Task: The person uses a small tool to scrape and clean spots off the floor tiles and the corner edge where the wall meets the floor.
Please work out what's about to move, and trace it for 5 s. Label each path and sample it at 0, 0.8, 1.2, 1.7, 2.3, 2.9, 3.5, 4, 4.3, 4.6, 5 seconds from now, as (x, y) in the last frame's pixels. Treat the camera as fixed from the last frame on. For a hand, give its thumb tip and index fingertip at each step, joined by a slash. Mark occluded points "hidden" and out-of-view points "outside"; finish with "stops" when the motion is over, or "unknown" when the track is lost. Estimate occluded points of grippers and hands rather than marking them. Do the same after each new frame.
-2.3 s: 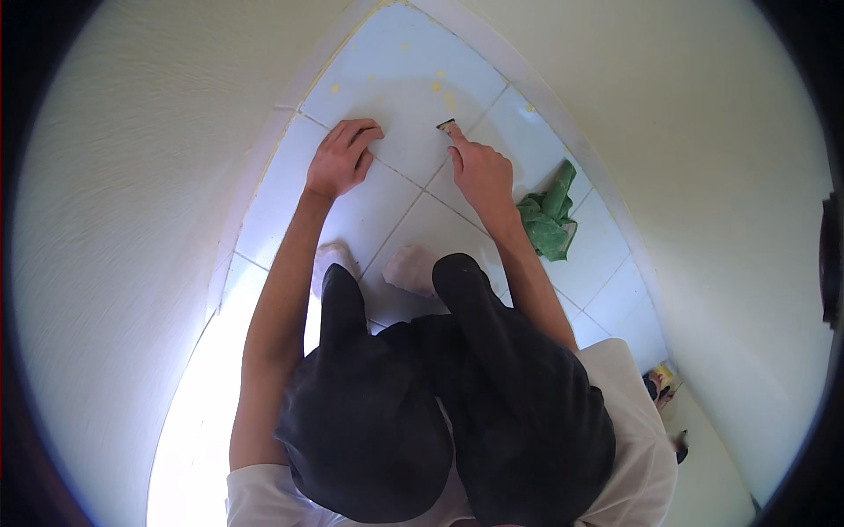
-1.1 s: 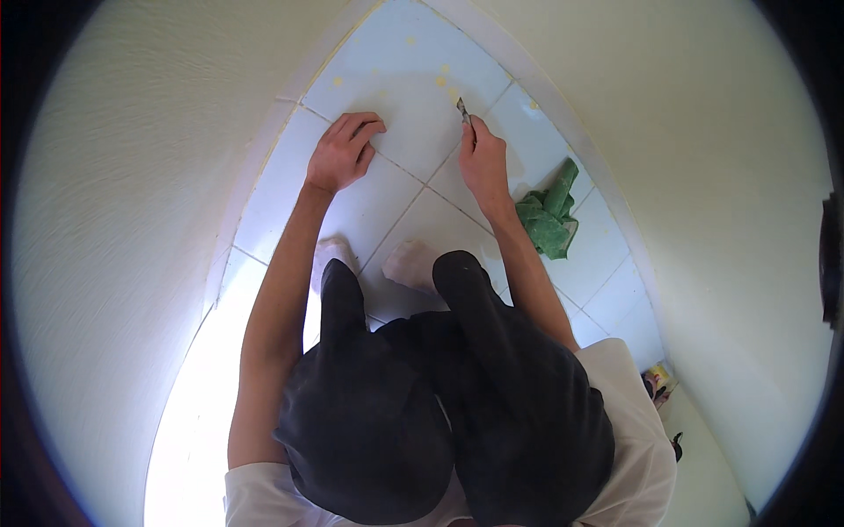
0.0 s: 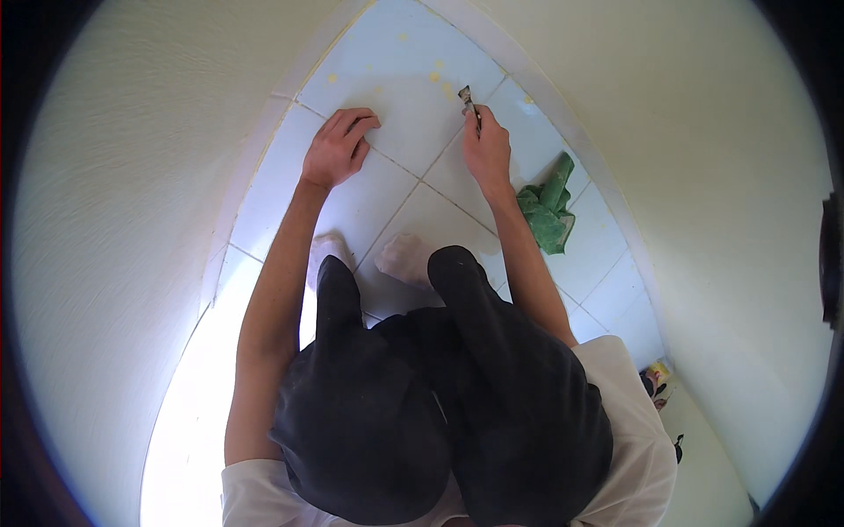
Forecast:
small metal scraper: (471, 105) (461, 104) (467, 106) (458, 103) (482, 114) (469, 96) (453, 87) (455, 95) (458, 98) (454, 90) (453, 90)
right hand: (470, 113)/(470, 112) (458, 115)/(457, 119) (461, 118)/(460, 116) (457, 108)/(461, 106) (480, 118)/(483, 113) (466, 105)/(471, 106) (454, 97)/(458, 99) (454, 110)/(458, 114) (457, 103)/(459, 99) stops

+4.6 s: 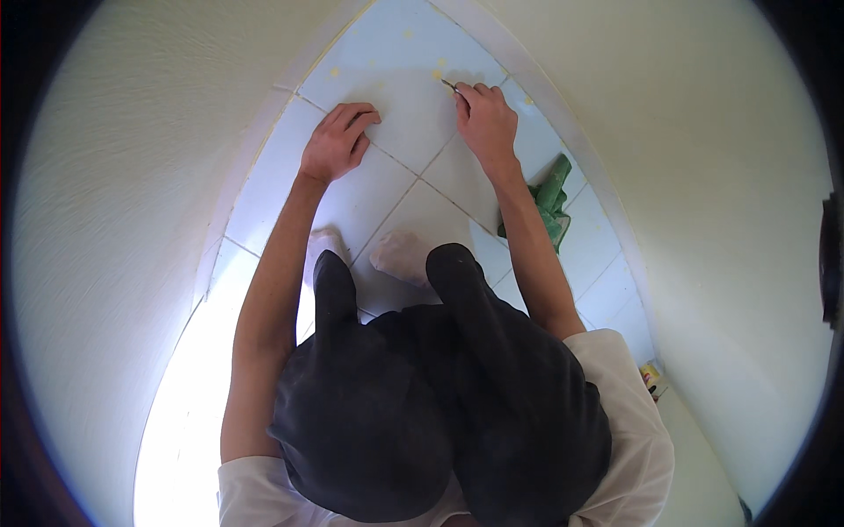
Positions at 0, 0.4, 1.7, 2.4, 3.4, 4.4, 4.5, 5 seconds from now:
right hand: (458, 97)/(458, 92) (459, 98)/(458, 93) (453, 95)/(460, 106) (442, 104)/(448, 117) (455, 92)/(460, 96) (463, 102)/(469, 105) (464, 99)/(468, 98) (456, 95)/(456, 91)

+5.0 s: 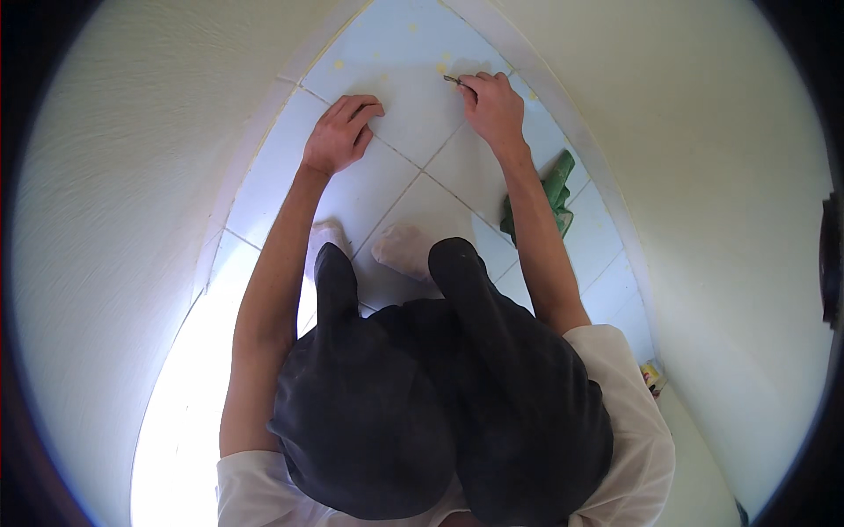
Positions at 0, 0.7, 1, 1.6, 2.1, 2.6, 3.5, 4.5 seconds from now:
right hand: (461, 89)/(461, 85) (471, 86)/(467, 81) (476, 84)/(474, 79) (463, 85)/(466, 97) (466, 85)/(464, 80) (478, 82)/(473, 77) (458, 83)/(467, 91) (460, 82)/(467, 96)

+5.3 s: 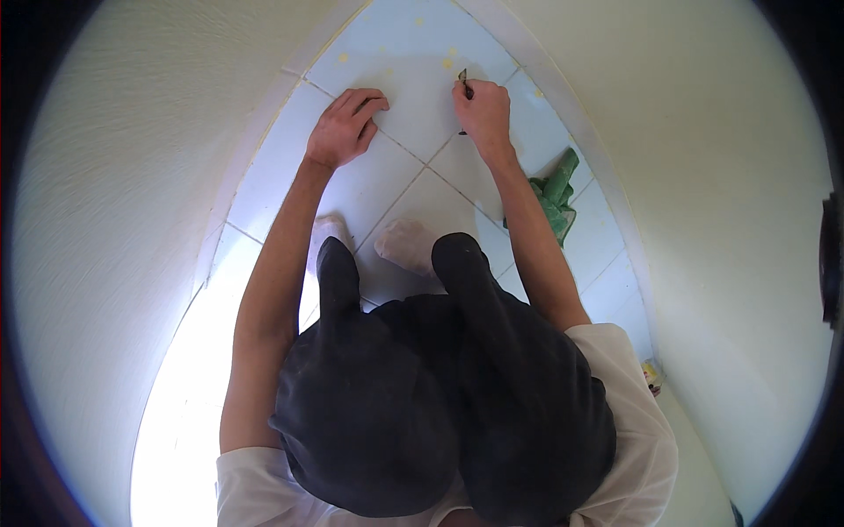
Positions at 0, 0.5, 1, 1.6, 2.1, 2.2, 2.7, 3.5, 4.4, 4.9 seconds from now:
small metal scraper: (466, 87) (477, 85) (469, 75) (475, 84) (479, 100) (474, 107) (463, 94) (489, 101) (467, 92) (471, 82)
right hand: (457, 83)/(466, 98) (470, 89)/(474, 94) (468, 79)/(471, 79) (473, 90)/(476, 89) (485, 113)/(483, 96) (478, 125)/(476, 106) (462, 106)/(461, 89) (484, 107)/(485, 99) (466, 105)/(465, 97) (468, 94)/(468, 98)

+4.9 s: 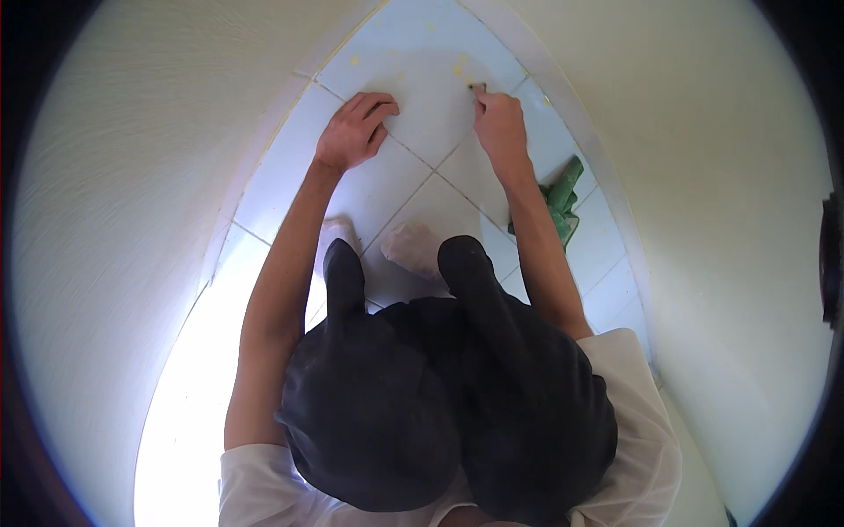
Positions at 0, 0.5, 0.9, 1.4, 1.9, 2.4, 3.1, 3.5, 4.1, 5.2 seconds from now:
small metal scraper: (479, 91) (474, 97) (471, 97) (471, 83) (477, 97) (475, 81) (473, 96) (471, 88) (479, 105) (466, 77)
right hand: (476, 103)/(476, 106) (472, 99)/(470, 99) (472, 105)/(468, 101) (472, 101)/(469, 95) (480, 102)/(474, 96) (477, 98)/(470, 90) (472, 107)/(466, 93) (470, 112)/(464, 93) (483, 133)/(476, 109) (460, 93)/(458, 85)

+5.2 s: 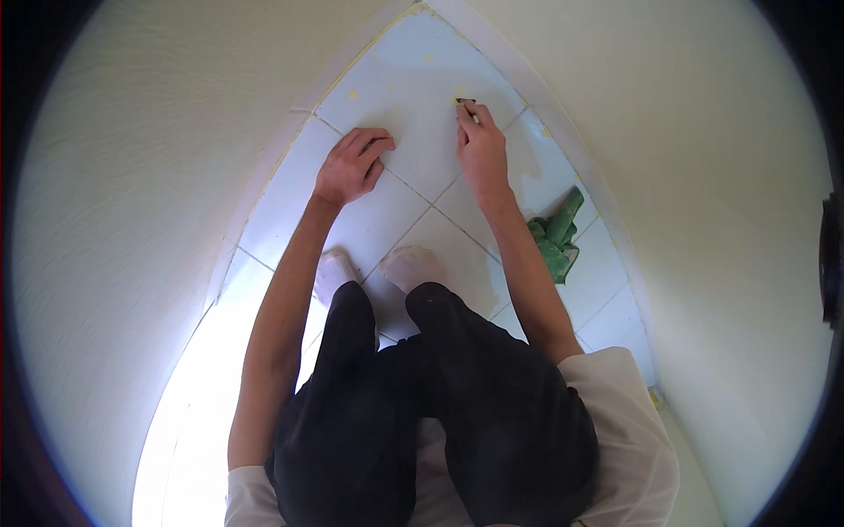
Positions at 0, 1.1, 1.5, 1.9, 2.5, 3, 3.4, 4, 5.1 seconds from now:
small metal scraper: (468, 108) (455, 112) (451, 106) (457, 127) (462, 103) (468, 92) (473, 87) (468, 101) (464, 96)
right hand: (461, 124)/(459, 116) (453, 119)/(448, 111) (451, 127)/(446, 117) (457, 132)/(451, 122) (460, 116)/(457, 110) (468, 100)/(465, 94) (469, 103)/(465, 98) (459, 104)/(454, 102) (466, 103)/(458, 100)

